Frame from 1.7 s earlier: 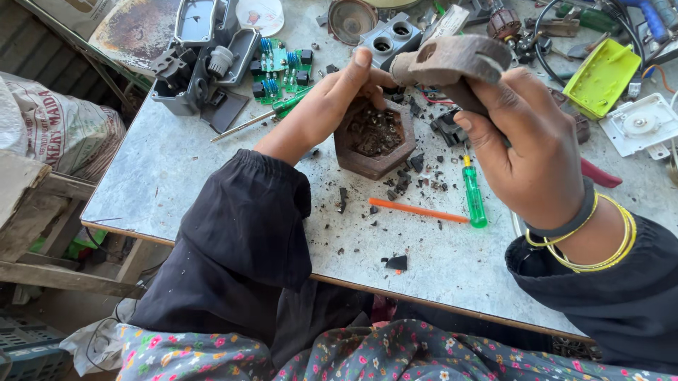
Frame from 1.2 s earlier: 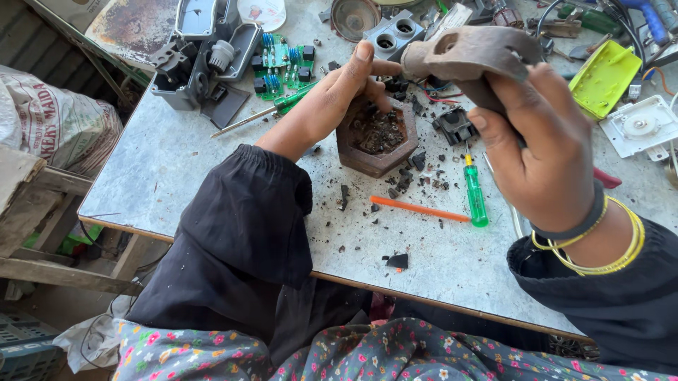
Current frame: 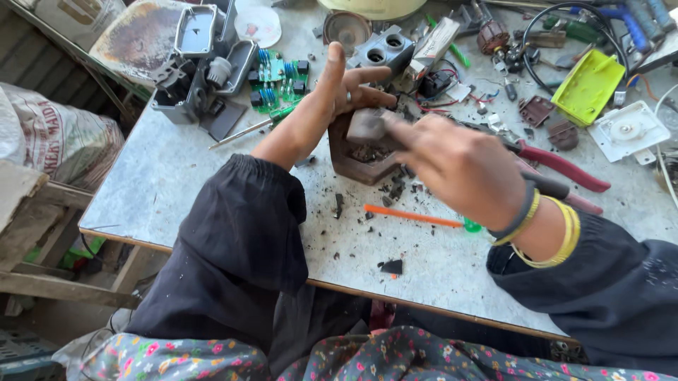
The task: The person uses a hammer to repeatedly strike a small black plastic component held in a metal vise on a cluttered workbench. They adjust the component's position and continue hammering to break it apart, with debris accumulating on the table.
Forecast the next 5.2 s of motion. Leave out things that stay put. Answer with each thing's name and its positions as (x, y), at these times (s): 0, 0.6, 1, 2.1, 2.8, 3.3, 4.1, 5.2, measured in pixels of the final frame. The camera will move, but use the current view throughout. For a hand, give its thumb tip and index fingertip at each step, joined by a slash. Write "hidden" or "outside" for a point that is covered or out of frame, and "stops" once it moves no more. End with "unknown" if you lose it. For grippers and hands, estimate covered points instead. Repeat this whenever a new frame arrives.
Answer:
rusty claw hammer: (379, 127) (435, 82) (437, 80) (402, 113) (415, 91) (402, 104) (426, 105) (439, 113)
small black plastic component: hidden (376, 123) (376, 123) (376, 123) (376, 123) (384, 115) (399, 102) (418, 144)
left hand: (332, 36)/(391, 68) (338, 49)/(393, 72) (339, 47)/(392, 70) (334, 39)/(384, 64) (332, 41)/(389, 62) (337, 42)/(383, 57) (378, 112)/(389, 88) (398, 151)/(404, 137)
right hand: (401, 156)/(395, 123) (427, 127)/(425, 92) (429, 123)/(435, 93) (421, 141)/(418, 103) (416, 128)/(415, 93) (418, 132)/(410, 81) (423, 140)/(431, 104) (411, 161)/(418, 146)

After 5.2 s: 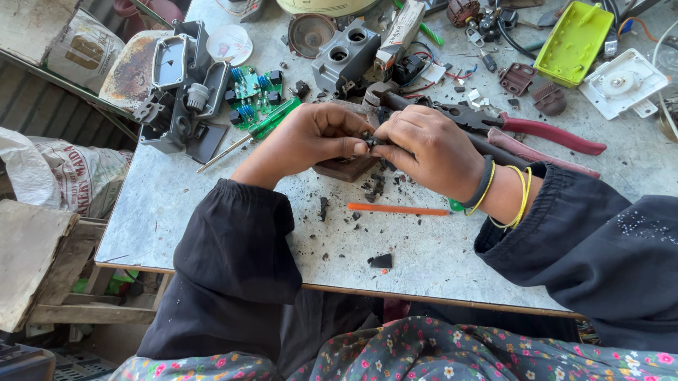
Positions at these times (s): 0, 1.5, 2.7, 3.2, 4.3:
rusty claw hammer: (398, 103) (405, 34) (353, 110) (364, 74) (387, 21)
small black plastic component: (371, 141) (310, 134) stops
left hand: (364, 148)/(370, 132) (304, 83)/(342, 80) (293, 77)/(344, 80) (289, 72)/(338, 71) (304, 76)/(334, 84)
right hand: (379, 155)/(383, 139) (416, 85)/(417, 47) (377, 135)/(367, 108) (384, 110)/(382, 77) (395, 74)/(404, 43)

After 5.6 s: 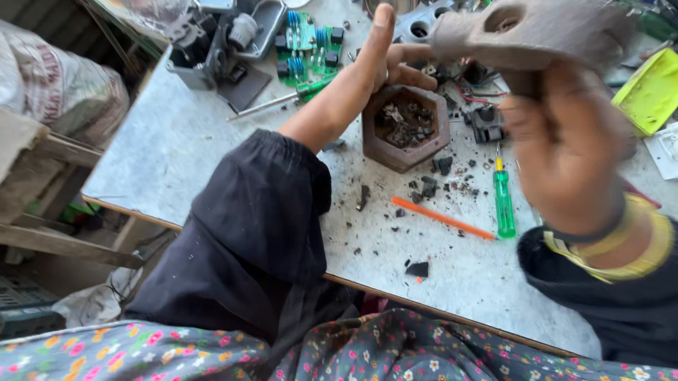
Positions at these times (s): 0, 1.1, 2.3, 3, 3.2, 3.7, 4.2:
rusty claw hammer: (524, 55) (439, 92) (410, 102) (476, 67) (497, 69) stops
small black plastic component: (396, 114) hidden hidden (421, 87) (438, 93) (434, 103) (447, 92)
left hand: (381, 20)/(429, 49) (384, 35)/(433, 58) (383, 10)/(427, 46) (419, 89)/(420, 78) (426, 89)/(428, 80) (422, 110)/(432, 88) (429, 107)/(444, 77)
right hand: (491, 117)/(498, 96) (453, 141)/(452, 111) (429, 138)/(425, 98) (476, 98)/(486, 58) (432, 124)/(451, 85) (432, 119)/(441, 104) (447, 103)/(446, 90)

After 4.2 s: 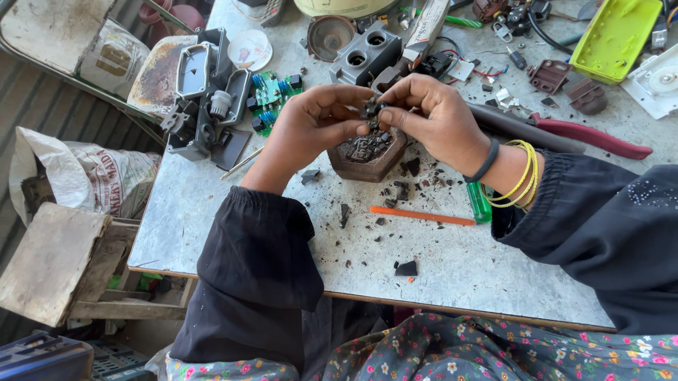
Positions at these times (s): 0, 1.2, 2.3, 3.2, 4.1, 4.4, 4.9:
small black plastic component: (374, 109) (367, 108) (375, 109) (371, 109) (371, 106) (379, 108) (360, 108)
left hand: (365, 126)/(371, 96) (362, 118)/(364, 94) (369, 119)/(371, 96) (371, 121)/(357, 105) (371, 118)/(370, 90) (373, 123)/(371, 95) (356, 102)/(358, 111)
right hand: (386, 116)/(383, 104) (374, 131)/(369, 100) (376, 128)/(373, 97) (382, 117)/(374, 97) (384, 114)/(374, 120) (388, 106)/(378, 127) (388, 101)/(391, 94)

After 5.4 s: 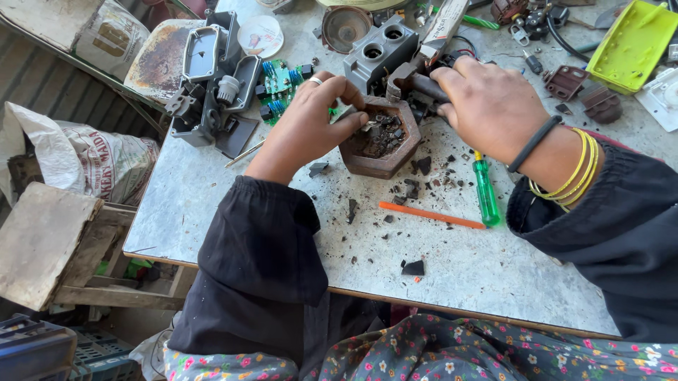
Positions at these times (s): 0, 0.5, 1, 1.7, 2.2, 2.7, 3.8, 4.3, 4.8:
rusty claw hammer: (422, 84) (470, 5) (408, 57) (371, 97) (378, 54) (386, 45) (381, 58) (362, 96) (339, 138)
small black plastic component: (368, 125) (338, 133) stops
left hand: (364, 118)/(357, 104) (335, 72)/(374, 69) (335, 76)/(383, 72) (316, 64)/(378, 62) (287, 56)/(360, 46) (280, 51)/(358, 42) (282, 64)/(356, 52) (289, 58)/(363, 53) (281, 51)/(361, 53)
right hand: (444, 114)/(443, 77) (490, 59)/(495, 9) (431, 125)/(418, 104) (422, 139)/(409, 109) (427, 109)/(425, 78) (406, 115)/(404, 100) (414, 101)/(410, 65) (390, 137)/(382, 94) (392, 157)/(371, 113)

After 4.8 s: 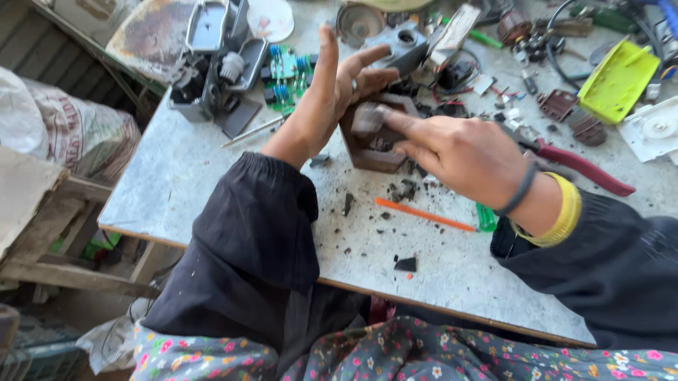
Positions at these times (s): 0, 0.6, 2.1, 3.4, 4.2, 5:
rusty claw hammer: (375, 120) (479, 28) (397, 87) (431, 80) (429, 98) (429, 98)
small black plastic component: (373, 113) (373, 113) hidden (385, 107) (404, 119) hidden
small brass metal contact: hidden hidden hidden hidden (406, 127) (425, 50)
left hand: (323, 24)/(389, 46) (331, 35)/(390, 46) (309, 15)/(367, 23) (375, 111)/(374, 95) (406, 113)/(398, 107) (350, 55)/(358, 40)
right hand: (408, 150)/(395, 104) (465, 83)/(470, 49) (416, 121)/(421, 99) (445, 113)/(442, 76) (410, 137)/(421, 118) (432, 43)/(443, 35)

